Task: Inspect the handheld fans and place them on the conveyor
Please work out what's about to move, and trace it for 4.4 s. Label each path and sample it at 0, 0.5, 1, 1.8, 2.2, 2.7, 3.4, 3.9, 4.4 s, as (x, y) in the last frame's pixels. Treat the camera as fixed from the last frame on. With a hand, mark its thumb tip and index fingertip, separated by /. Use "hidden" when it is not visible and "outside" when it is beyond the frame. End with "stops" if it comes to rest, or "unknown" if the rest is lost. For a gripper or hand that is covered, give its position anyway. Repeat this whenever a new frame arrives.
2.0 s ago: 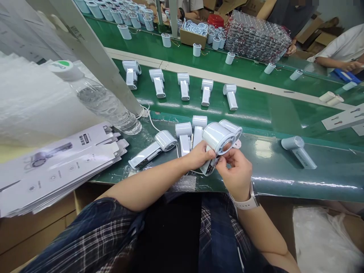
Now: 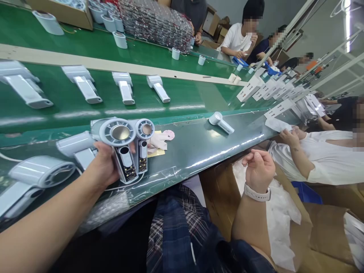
light blue handheld fan: (122, 146) (121, 146) (127, 155) (119, 137) (131, 139) (127, 138) (137, 140) (139, 150) (168, 157)
light blue handheld fan: (143, 141) (142, 140) (148, 138) (174, 144) (169, 145) (168, 147) (181, 143) (199, 151) (195, 154)
left hand: (99, 143)/(134, 153) (98, 144)/(134, 152) (130, 168)/(142, 161) (133, 153)/(134, 137) (137, 156)/(141, 139) (136, 149)/(134, 137) (149, 149)/(143, 138) (158, 163)/(157, 154) (180, 166)/(168, 154)
right hand: (255, 151)/(253, 153) (250, 151)/(250, 163) (201, 158)/(201, 149) (160, 161)/(163, 154) (157, 160)/(161, 152) (160, 157)/(160, 152) (175, 149)/(173, 142) (178, 158)/(187, 151) (201, 151)/(186, 159)

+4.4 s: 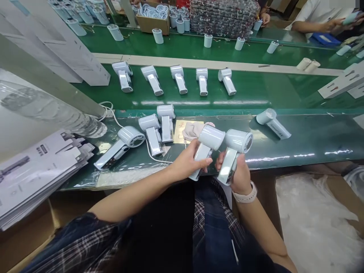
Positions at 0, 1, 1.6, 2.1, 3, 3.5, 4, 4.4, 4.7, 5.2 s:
light blue handheld fan: (206, 149) (194, 149) (200, 148) (199, 150) (194, 161) (180, 151) (157, 135) (214, 142) (280, 121) (282, 126)
light blue handheld fan: (233, 153) (221, 153) (222, 151) (222, 155) (219, 164) outside (248, 155) (223, 155) (290, 120) (298, 127)
light blue handheld fan: (227, 80) (227, 80) (227, 80) (227, 80) (227, 80) (227, 80) (227, 80) (227, 80) (227, 80) (219, 45)
light blue handheld fan: (202, 80) (202, 80) (202, 80) (202, 80) (202, 80) (202, 80) (202, 80) (202, 80) (202, 80) (199, 48)
left hand: (216, 161)/(207, 146) (192, 156)/(199, 150) (197, 160)/(199, 147) (197, 160)/(203, 145) (198, 165)/(199, 149) unknown
right hand: (241, 152)/(223, 156) (231, 149)/(219, 150) (236, 148)/(231, 136) (230, 155)/(236, 136) (212, 168)/(223, 148) (288, 186)/(269, 154) (243, 162)/(263, 125) (214, 156)/(224, 124) (281, 124)/(296, 111) (230, 84)/(234, 82)

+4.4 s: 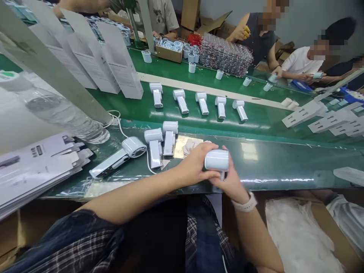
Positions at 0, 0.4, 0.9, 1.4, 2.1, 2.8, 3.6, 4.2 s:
light blue handheld fan: (217, 162) (269, 147) (273, 152) stops
light blue handheld fan: (224, 174) (278, 149) (286, 155) stops
light blue handheld fan: (240, 109) (240, 109) (231, 93) (169, 96) (163, 115) (166, 117) (164, 118) (170, 121)
light blue handheld fan: (221, 106) (221, 106) (213, 89) (165, 114) (158, 121) (160, 125) (159, 125) (163, 132)
white charging cable: (152, 171) (152, 171) (152, 171) (152, 171) (155, 177) (151, 174) (158, 174) (162, 174)
left hand: (218, 175)/(219, 149) (188, 144)/(189, 138) (189, 148)/(192, 143) (177, 129)/(190, 124) (129, 113)/(167, 122) (130, 117)/(166, 131) (134, 116)/(167, 132) (129, 127)/(168, 137)
right hand: (212, 174)/(223, 144) (270, 149)/(282, 139) (229, 109)/(232, 107) (196, 137)/(203, 126) (173, 161)/(176, 159) (170, 155)/(171, 165) (171, 155)/(171, 165) (182, 151)/(181, 166)

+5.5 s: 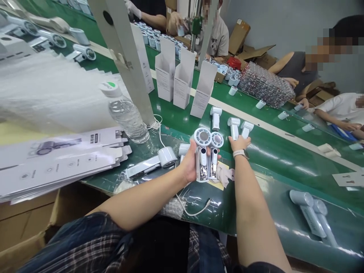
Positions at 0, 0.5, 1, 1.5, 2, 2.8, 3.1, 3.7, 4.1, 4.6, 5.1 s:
light blue handheld fan: (215, 152) (215, 153) (216, 152) (224, 160) (238, 183) (245, 192) (248, 194) (246, 196) (244, 194) (244, 195) (247, 196)
light blue handheld fan: (202, 151) (200, 152) (201, 152) (211, 160) (215, 181) (224, 172) (227, 176) (224, 174) (224, 173) (224, 173) (229, 179)
light blue handheld fan: (246, 130) (228, 157) (245, 163) stops
light blue handheld fan: (234, 127) (233, 136) (232, 148) (230, 165) stops
light blue handheld fan: (216, 118) (216, 118) (217, 141) (218, 159) stops
left hand: (193, 139)/(207, 155) (191, 141)/(207, 158) (191, 139)/(207, 156) (210, 158)/(220, 163) (220, 195)/(223, 173) (229, 194)/(225, 176) (230, 199)/(228, 182) (228, 187)/(224, 176) (229, 187)/(223, 176) (228, 187)/(223, 175) (225, 178)/(221, 172)
right hand: (231, 137)/(236, 138) (213, 175)/(220, 164) unknown

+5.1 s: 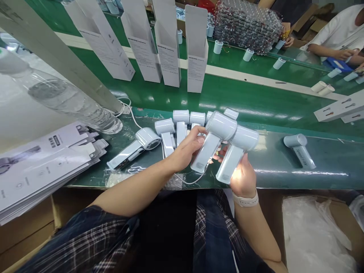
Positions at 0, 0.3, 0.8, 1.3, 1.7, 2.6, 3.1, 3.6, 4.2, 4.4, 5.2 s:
light blue handheld fan: (237, 151) (245, 153) (241, 153) (242, 151) (242, 153) (244, 168) (262, 164) (277, 161) (253, 155) (267, 146) (308, 147)
light blue handheld fan: (214, 140) (222, 140) (214, 138) (214, 140) (217, 145) (217, 159) (210, 156) (198, 149) (244, 149) (256, 144) (291, 146)
light blue handheld fan: (231, 115) (231, 115) (231, 115) (231, 115) (231, 115) (231, 115) (231, 115) (231, 115) (231, 115) (231, 115) (226, 123)
light blue handheld fan: (135, 147) (135, 147) (135, 147) (135, 147) (135, 147) (135, 147) (135, 147) (135, 147) (135, 147) (135, 147) (165, 134)
left hand: (207, 139)/(207, 136) (210, 149)/(210, 136) (214, 149)/(213, 135) (213, 146)/(215, 133) (210, 151)/(208, 135) (215, 159)/(219, 143) unknown
right hand: (246, 150)/(229, 148) (252, 151)/(236, 149) (247, 150)/(232, 151) (252, 152)/(240, 144) (246, 150)/(243, 139) (225, 170)/(241, 151) unknown

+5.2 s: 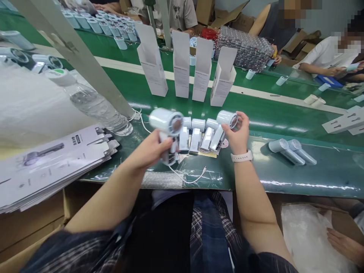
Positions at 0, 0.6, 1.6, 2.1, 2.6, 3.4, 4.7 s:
light blue handheld fan: (222, 127) (209, 127) (195, 123) (201, 124) (227, 132) (239, 149) (235, 152)
light blue handheld fan: (170, 133) (189, 124) (171, 122) (176, 127) (212, 144) (209, 135) (211, 138)
right hand: (223, 124)/(234, 113) (205, 164)/(209, 166) (195, 159)/(194, 166) (205, 155)/(202, 168) (214, 155)/(216, 144) (226, 158)/(231, 150) (228, 157)/(229, 154)

